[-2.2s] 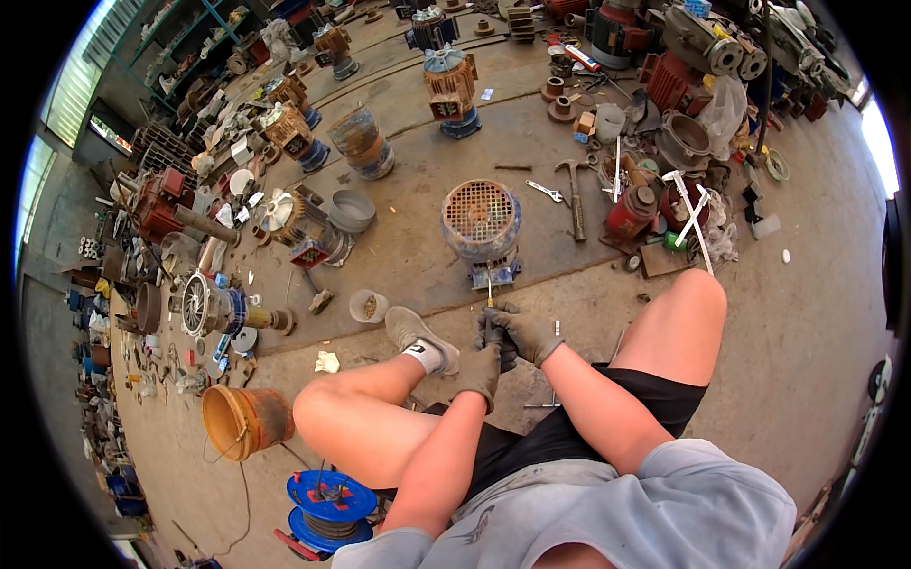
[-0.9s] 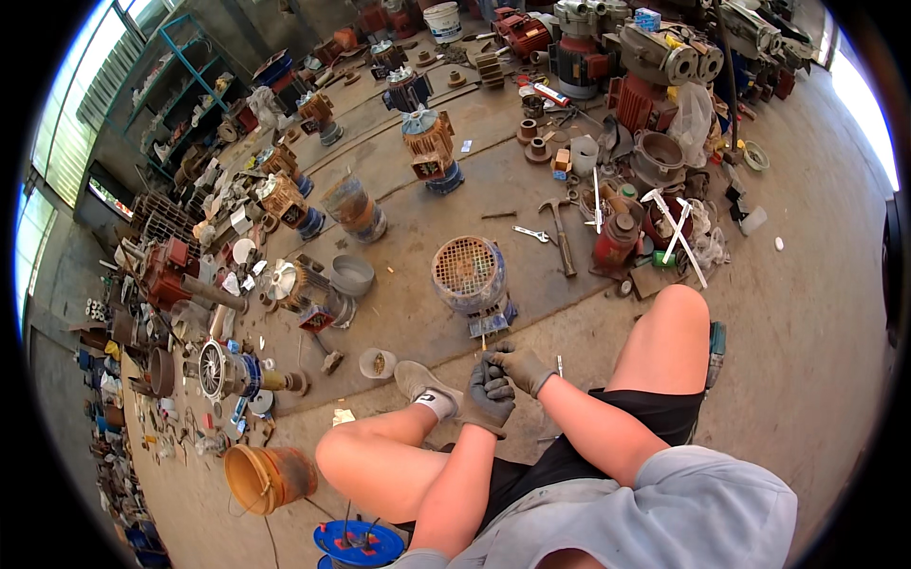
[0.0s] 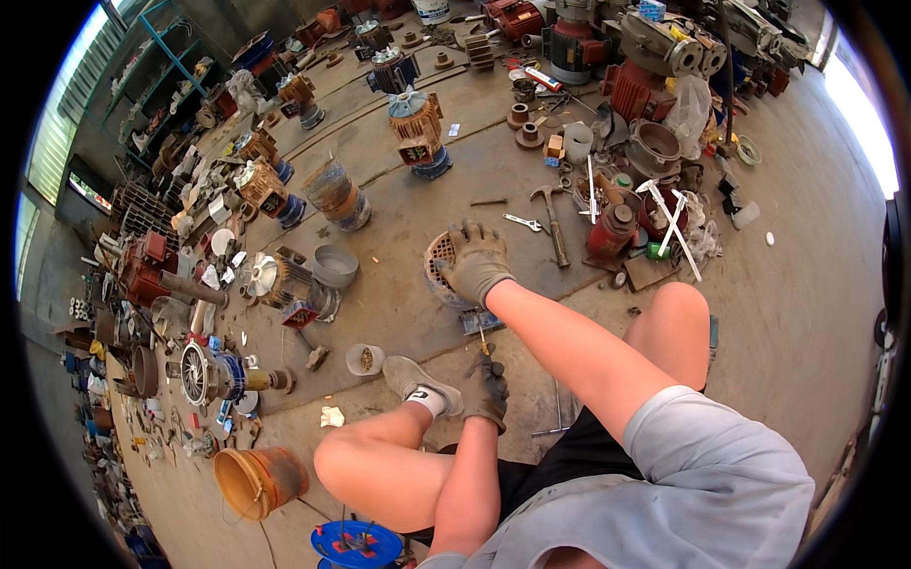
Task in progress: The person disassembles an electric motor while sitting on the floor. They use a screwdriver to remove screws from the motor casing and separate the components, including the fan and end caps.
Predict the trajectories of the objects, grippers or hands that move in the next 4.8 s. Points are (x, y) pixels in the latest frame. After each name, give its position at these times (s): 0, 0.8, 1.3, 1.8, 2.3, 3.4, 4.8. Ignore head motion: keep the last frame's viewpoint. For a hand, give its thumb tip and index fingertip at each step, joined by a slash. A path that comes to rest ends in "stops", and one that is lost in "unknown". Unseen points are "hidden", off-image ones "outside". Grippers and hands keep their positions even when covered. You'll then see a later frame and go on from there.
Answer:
rusty blue electric motor with grille fan cover: (464, 277) (462, 279) (461, 278) (464, 277) (460, 278) (458, 277) (436, 279)
screwdriver with green and yellow handle: (485, 351) (486, 348) (481, 347) (484, 351) (479, 351) (481, 349) (529, 273)
left hand: (480, 356)/(491, 352) (486, 353)/(501, 347) (482, 355)/(494, 352) (478, 361)/(493, 350) (475, 355)/(492, 350) (484, 350)/(494, 349) (411, 248)/(399, 239)
right hand: (442, 265)/(456, 227) (442, 265)/(455, 225) (441, 263)/(453, 223) (443, 264)/(457, 226) (441, 266)/(455, 227) (442, 264)/(454, 229) (540, 289)/(538, 284)

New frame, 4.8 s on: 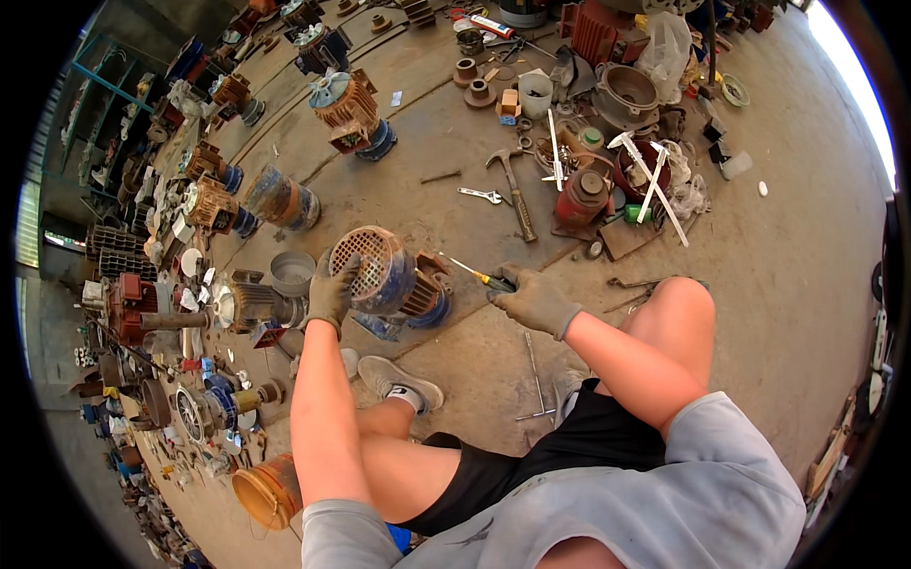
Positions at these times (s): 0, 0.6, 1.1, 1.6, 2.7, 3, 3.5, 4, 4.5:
screwdriver with green and yellow handle: (481, 276) (476, 327) (469, 327) (468, 330) (468, 335) (470, 329) (467, 329) (465, 331) (458, 331)
left hand: (353, 258)/(342, 245) (362, 259)/(342, 260) stops
right hand: (493, 296)/(494, 284) (489, 339)/(488, 331) (482, 339)/(480, 328) (479, 337)/(480, 330) (477, 336)/(470, 343) (478, 337)/(479, 329) (470, 338)/(476, 330) (469, 341)/(470, 334) (464, 338)/(467, 337)

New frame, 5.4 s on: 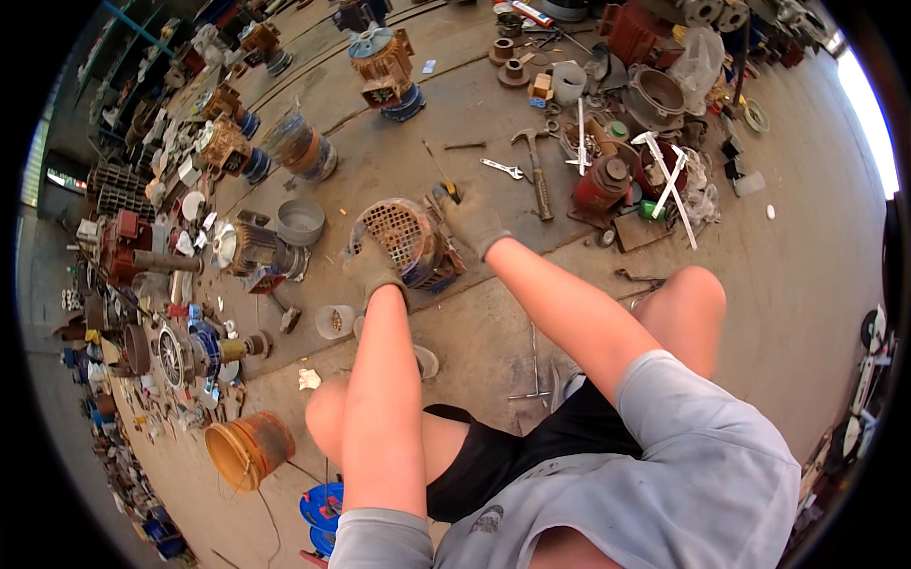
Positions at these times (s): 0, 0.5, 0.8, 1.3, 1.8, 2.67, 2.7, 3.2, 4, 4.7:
rusty blue electric motor with grille fan cover: (407, 246) (414, 247) (449, 249) (441, 254) (436, 250) stops
screwdriver with green and yellow handle: (446, 181) (461, 196) (531, 264) (565, 260) (537, 240) (531, 250) (529, 250) (528, 253) (531, 243) (528, 243)
left hand: (362, 225)/(360, 241) (389, 217)/(380, 224) (435, 200)/(410, 203) (423, 236)/(378, 218) (401, 226)/(393, 232) (405, 225)/(396, 233) (404, 225)/(397, 234) (403, 226)/(393, 234) (406, 228)/(392, 237) (406, 224)/(398, 232)
right hand: (440, 196)/(448, 192) (453, 205)/(465, 206) (518, 277)/(521, 274) (587, 275)/(577, 254) (557, 246)/(549, 234) (548, 246)/(547, 258) (546, 247)/(547, 257) (536, 243)/(539, 260) (541, 253)/(542, 239) (535, 251)/(543, 242)

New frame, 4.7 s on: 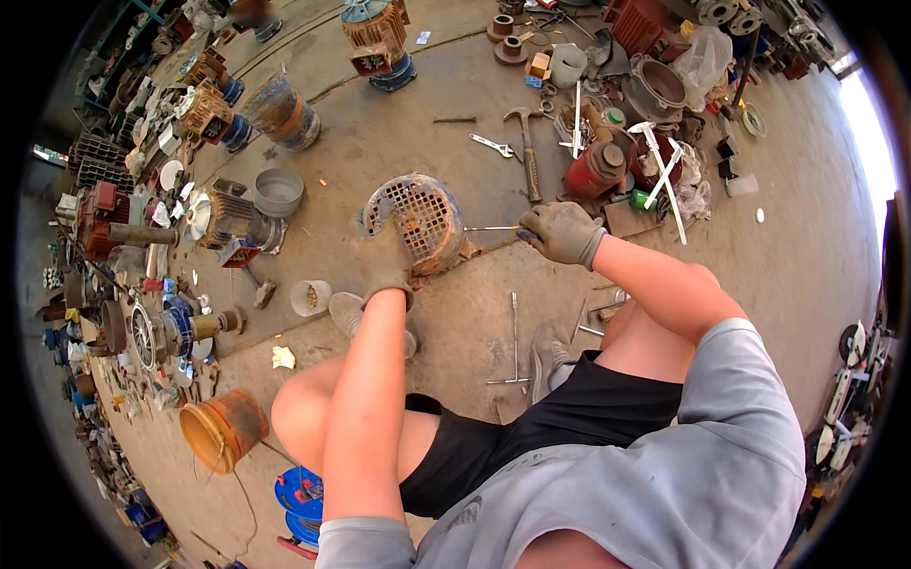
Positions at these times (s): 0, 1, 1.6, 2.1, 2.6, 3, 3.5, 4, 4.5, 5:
rusty blue electric motor with grille fan cover: (417, 226) (420, 227) (418, 229) (416, 229) (421, 227) (413, 231) (392, 261) (398, 265) (440, 244) (473, 238)
screwdriver with green and yellow handle: (515, 228) (509, 233) (500, 232) (505, 238) (480, 159) (465, 174) (447, 192) stops
left hand: (388, 202)/(378, 211) (390, 209)/(374, 214) (388, 210)/(376, 210) (388, 205)/(380, 208) (393, 205)/(379, 210) (387, 220)/(373, 202) (349, 271)/(349, 259) (393, 276)/(386, 305) (471, 272)/(440, 272) (471, 238)/(433, 211)
right hand: (523, 237)/(531, 227) (519, 236)/(526, 238) (512, 235)/(517, 232) (521, 245)/(527, 249) (498, 167)/(508, 135) (407, 205)/(434, 171) (374, 255)/(373, 213) (388, 226)/(398, 210) (475, 189)/(485, 187) (555, 177)/(549, 188)

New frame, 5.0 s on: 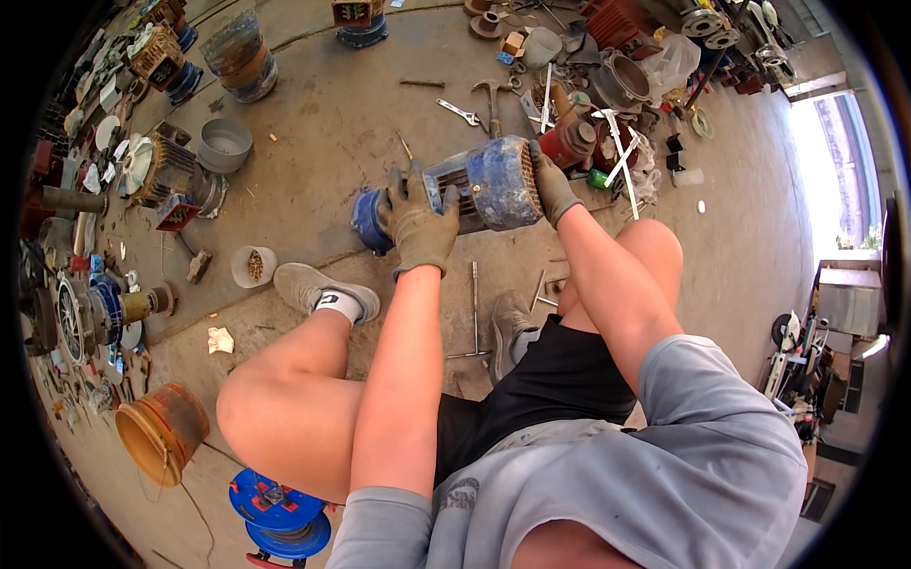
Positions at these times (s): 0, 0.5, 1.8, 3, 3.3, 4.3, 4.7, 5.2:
rusty blue electric motor with grille fan cover: (448, 196) (469, 209) (474, 220) (469, 223) (465, 224) (592, 207) (601, 219) (604, 262)
left hand: (455, 193)/(416, 162) (503, 205)/(484, 171) (403, 176)/(424, 192) (396, 191)/(382, 205) (387, 197)/(377, 207) (622, 223)/(604, 186) (636, 255)/(625, 230) (652, 295)/(642, 258)
right hand: (536, 143)/(522, 155) (565, 185)/(541, 192) (538, 211)/(561, 211) (524, 206)/(545, 206) (522, 210)/(541, 206) (612, 218)/(607, 217) (619, 196)/(615, 198) (618, 242)/(613, 231)

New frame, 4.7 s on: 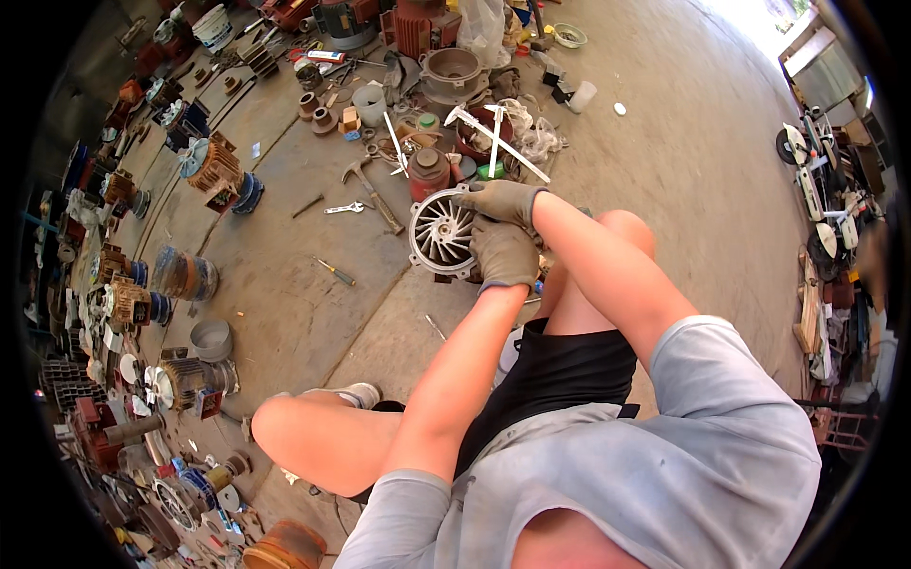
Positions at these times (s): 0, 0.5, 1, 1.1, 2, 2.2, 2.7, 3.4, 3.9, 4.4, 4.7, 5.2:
rusty blue electric motor with grille fan cover: (455, 236) (479, 270) (486, 266) (473, 262) (479, 241) (472, 239) (480, 241) stops
left hand: (518, 234)/(494, 221) (558, 258)/(524, 234) (555, 215)/(536, 196) (523, 209)/(506, 193) (555, 211)/(536, 188) (553, 210)/(532, 182) (580, 193)/(560, 170) (425, 324)/(411, 303) (409, 321)/(393, 304) (335, 304)/(323, 281) (280, 315)/(318, 272) (156, 475)/(153, 422)
right hand: (456, 205)/(471, 200) (484, 242)/(485, 230) (505, 243)/(495, 223) (475, 232)/(469, 211) (484, 197)/(493, 192) (481, 194)/(490, 182) (549, 134)/(567, 107) (447, 306)/(433, 253) (419, 222)/(430, 182) (329, 344)/(303, 316) (344, 241)/(339, 239) (356, 206)/(379, 185)

